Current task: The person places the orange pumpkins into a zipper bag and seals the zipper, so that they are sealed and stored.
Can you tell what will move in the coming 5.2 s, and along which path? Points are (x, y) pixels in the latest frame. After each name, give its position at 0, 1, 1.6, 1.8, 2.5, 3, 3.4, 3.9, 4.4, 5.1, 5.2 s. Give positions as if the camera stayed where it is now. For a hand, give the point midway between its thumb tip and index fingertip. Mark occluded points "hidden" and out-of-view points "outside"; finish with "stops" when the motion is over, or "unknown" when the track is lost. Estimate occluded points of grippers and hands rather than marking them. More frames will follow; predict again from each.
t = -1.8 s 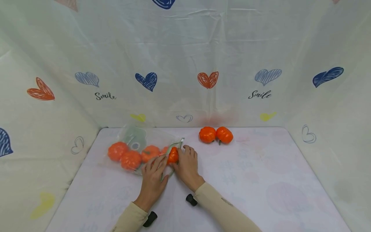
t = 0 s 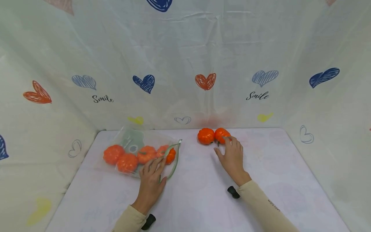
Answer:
small orange pumpkin: (222, 135) (223, 136) (223, 136) (223, 136) (226, 142) (216, 151) (200, 158) (186, 164) (180, 164) (172, 159) (171, 159)
right hand: (218, 145) (227, 137) (226, 137) (225, 138) (229, 145) (217, 154) (201, 162) (187, 166) (180, 166) (170, 161) (168, 161)

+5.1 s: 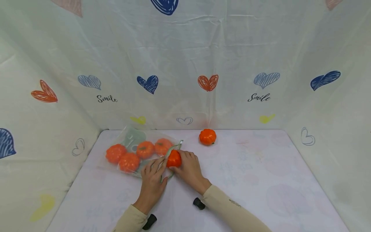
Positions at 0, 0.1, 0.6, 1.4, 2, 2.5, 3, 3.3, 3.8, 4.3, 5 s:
small orange pumpkin: (208, 137) (208, 137) (208, 137) (208, 137) (208, 137) (207, 137) (207, 137) (207, 136) (207, 138) (202, 145) (188, 159)
right hand: (172, 161) (170, 160) (171, 161) (168, 158) (187, 151) (207, 140) (208, 138) (207, 137) (207, 140) (203, 147) (188, 162)

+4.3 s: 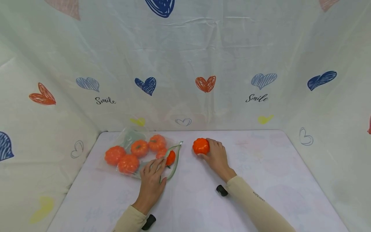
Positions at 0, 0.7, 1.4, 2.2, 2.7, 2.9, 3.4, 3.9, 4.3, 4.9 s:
small orange pumpkin: (201, 146) (187, 160) (179, 166) (172, 162) (169, 161) (169, 162) (169, 161) (166, 157) (166, 155) (165, 153)
right hand: (201, 148) (186, 163) (178, 167) (169, 164) (166, 162) (165, 162) (170, 164) (168, 160) (169, 157) (170, 156)

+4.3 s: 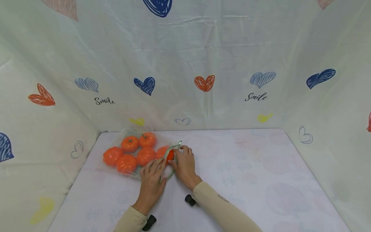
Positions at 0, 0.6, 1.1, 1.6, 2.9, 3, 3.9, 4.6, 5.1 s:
left hand: (163, 171) (163, 172) (166, 174) (170, 182) (173, 140) (173, 140) (178, 143) stops
right hand: (168, 157) (170, 156) (176, 156) (180, 153) (184, 148) (184, 147) (181, 148) stops

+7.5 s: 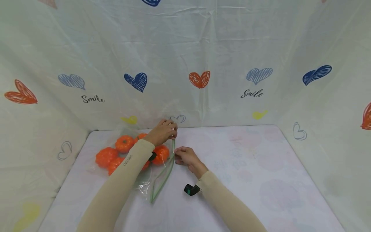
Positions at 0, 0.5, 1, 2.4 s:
left hand: (172, 140) (171, 139) (169, 134) (164, 128)
right hand: (171, 153) (171, 158) (169, 166) (170, 192)

